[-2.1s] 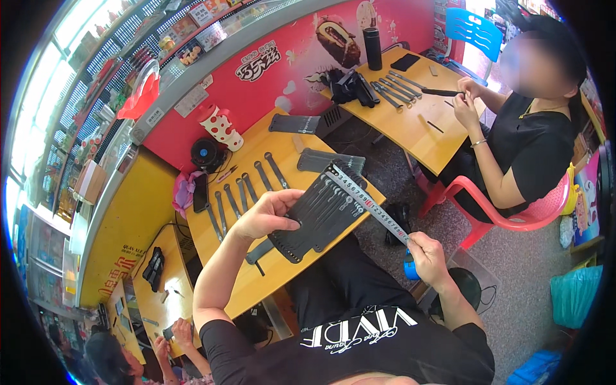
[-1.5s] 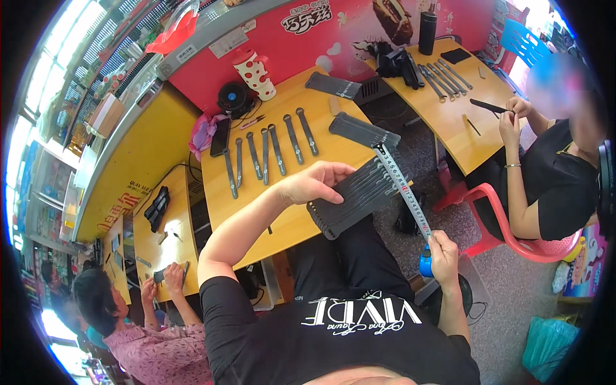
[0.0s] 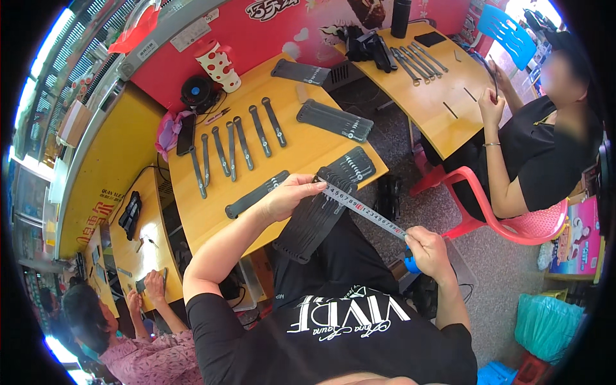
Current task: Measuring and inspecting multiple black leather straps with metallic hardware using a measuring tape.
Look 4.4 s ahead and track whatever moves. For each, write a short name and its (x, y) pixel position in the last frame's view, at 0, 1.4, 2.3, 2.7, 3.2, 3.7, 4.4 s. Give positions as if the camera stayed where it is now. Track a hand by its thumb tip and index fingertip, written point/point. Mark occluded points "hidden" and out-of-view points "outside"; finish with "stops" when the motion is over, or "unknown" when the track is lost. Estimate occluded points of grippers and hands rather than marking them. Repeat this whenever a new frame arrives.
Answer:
blue tape measure: (412, 263) (410, 259) (434, 271) (421, 255) (414, 229) (392, 193) (392, 214)
bundle of black straps: (312, 219) (316, 222) (317, 181) (289, 140) (271, 44) (249, 70) (244, 78)
bundle of black straps: (300, 72) (300, 72) (300, 72) (300, 72) (300, 72) (300, 72) (309, 60)
left hand: (337, 211)/(361, 188) (332, 173)/(340, 179) (305, 153)/(316, 150) (305, 162)/(311, 149) (305, 97)/(314, 101) (305, 99)/(313, 106) (259, 61)/(265, 57)
right hand: (429, 243)/(427, 245) (409, 239)/(407, 238) (411, 189)/(412, 189) (399, 185)/(399, 185) (388, 164)/(387, 168) (383, 159)/(375, 171) (388, 179)/(381, 192)

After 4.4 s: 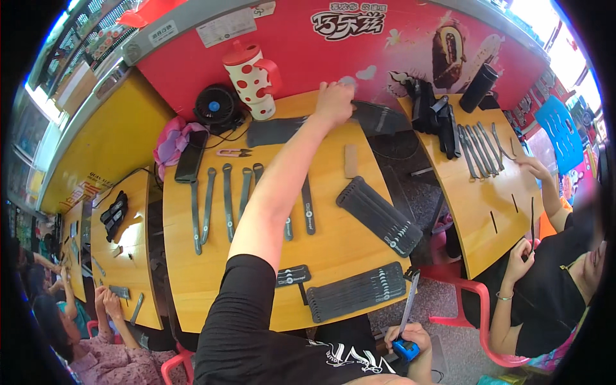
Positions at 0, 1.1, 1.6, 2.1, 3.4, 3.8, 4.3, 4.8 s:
blue tape measure: (405, 348) (407, 347) (408, 349) (407, 347) (412, 346) (410, 355) stops
bundle of black straps: (371, 117) (326, 78) (323, 52) (312, 115) (305, 128) stops
bundle of black straps: (378, 216) (378, 216) (378, 216) (378, 216) (372, 212) (379, 227) (382, 235) (386, 240)
left hand: (310, 101)/(319, 97) (330, 134)/(345, 109) (390, 98)/(386, 94) (350, 88)/(337, 87) (339, 133)/(358, 98) (343, 152)/(357, 118) (425, 298)/(447, 281) (434, 274)/(448, 252)
right hand: (414, 311)/(403, 320) (399, 344)/(386, 349) (404, 351)/(390, 356) (398, 345)/(385, 351) (414, 382)/(398, 384) outside outside (417, 365)/(407, 365)

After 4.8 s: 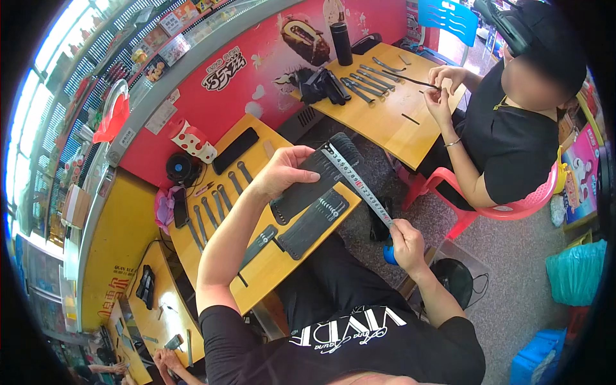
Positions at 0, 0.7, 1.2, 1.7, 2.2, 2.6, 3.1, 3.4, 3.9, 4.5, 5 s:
blue tape measure: (391, 254) (395, 252) (397, 239) (400, 238) (400, 233) (403, 261) (396, 276) (391, 273) (391, 273) (396, 268) (393, 264)
bundle of black straps: (313, 180) (307, 168) (318, 174) (325, 177) (323, 184) (297, 176) (302, 168) (302, 168) (302, 168) (302, 168) hidden
left hand: (336, 172)/(340, 154) (329, 168)/(334, 153) (324, 171)/(329, 154) (339, 176)/(342, 163) (323, 179)/(323, 171) (308, 196)/(313, 182) (284, 191)/(291, 196) (284, 192)/(292, 198) (308, 184)/(312, 177) (330, 180)/(321, 170) (346, 216)/(335, 203)
right hand: (399, 258)/(391, 263) (393, 223)/(388, 226) (397, 218)/(394, 217) (403, 229)/(399, 229) (399, 241)/(397, 243) (380, 235)/(378, 236) (370, 234)/(370, 233) (370, 227)/(371, 227) (391, 235)/(388, 238) (403, 260)/(403, 266) (401, 258)/(402, 262)

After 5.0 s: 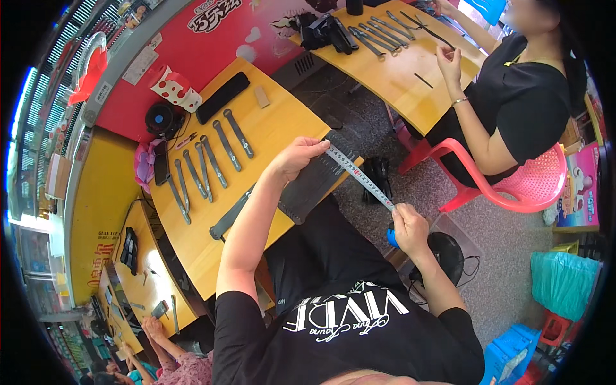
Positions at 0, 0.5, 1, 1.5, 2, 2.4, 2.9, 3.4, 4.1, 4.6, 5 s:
blue tape measure: (393, 237) (393, 232) (395, 231) (396, 229) (397, 228) (398, 228) (397, 229) (398, 228) (397, 246) (388, 258) (370, 270)
bundle of black straps: (315, 180) (314, 179) (316, 177) (316, 176) (316, 176) (316, 175) (316, 176) (316, 176) (311, 166) (302, 170) (302, 170)
left hand: (345, 178)/(333, 162) (350, 165)/(347, 153) (350, 153)/(352, 144) (341, 133)/(344, 144) (329, 131)/(336, 140) (325, 132)/(333, 141) (322, 132)/(332, 140) (318, 130)/(327, 137) (270, 144)/(283, 148) (243, 176)/(255, 178) (252, 205)/(258, 190)
right hand: (402, 231)/(402, 235) (403, 226)/(402, 229) (403, 215)/(403, 219) (402, 209)/(402, 210) (399, 208)/(400, 209) (397, 207)/(399, 209) (398, 206)/(401, 207) (400, 202)/(401, 201) (378, 191)/(380, 187) (354, 202)/(356, 198) (350, 217)/(351, 215)

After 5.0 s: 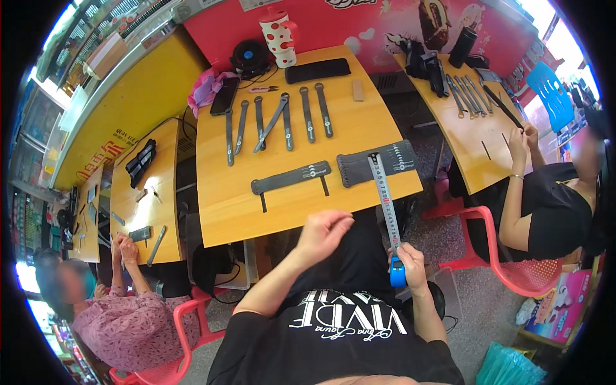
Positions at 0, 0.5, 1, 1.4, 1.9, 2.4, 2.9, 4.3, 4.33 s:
blue tape measure: (398, 273) (368, 285) (363, 281) (359, 279) (351, 277) (346, 284) (345, 281) (353, 285) (353, 286)
left hand: (331, 166)/(340, 156) (344, 163)/(353, 150) (340, 145)/(340, 136) (374, 214)/(375, 210) (375, 230)/(380, 231) (348, 240)/(353, 242) (327, 258)/(331, 259) (356, 252)/(364, 249) (356, 252)/(364, 249)
right hand: (402, 220)/(403, 218) (407, 229)/(401, 233) (425, 239)/(418, 242) (418, 248)/(410, 251) (382, 266)/(372, 269) (359, 271)/(351, 271) (334, 270)/(327, 263) (369, 248)/(366, 224) (369, 249)/(368, 224)

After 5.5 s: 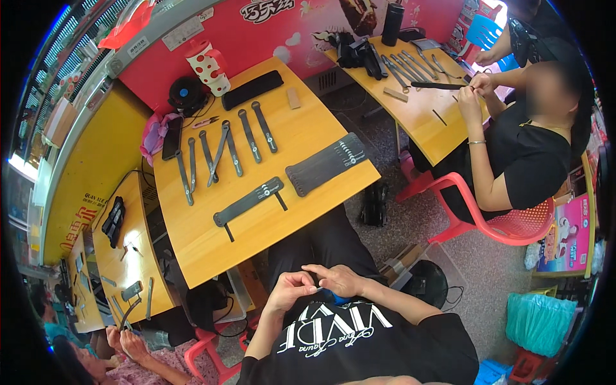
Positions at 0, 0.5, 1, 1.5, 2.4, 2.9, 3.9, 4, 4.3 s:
blue tape measure: (339, 296) (338, 296) (338, 296) (338, 297) (336, 295) (341, 286) (355, 272) stops
left hand: (327, 275)/(326, 271) (323, 288)/(320, 285) (310, 296)/(307, 296) (308, 297)/(306, 296) (298, 302)/(295, 303) (310, 291)/(306, 291) (342, 274)/(335, 273) stops
right hand: (322, 274)/(317, 247) (317, 278)/(307, 257) (312, 288)/(298, 269) (311, 291)/(298, 272) (301, 298)/(287, 280) (308, 289)/(293, 268) (345, 291)/(332, 255) (345, 292)/(332, 255) (356, 292)/(345, 252)

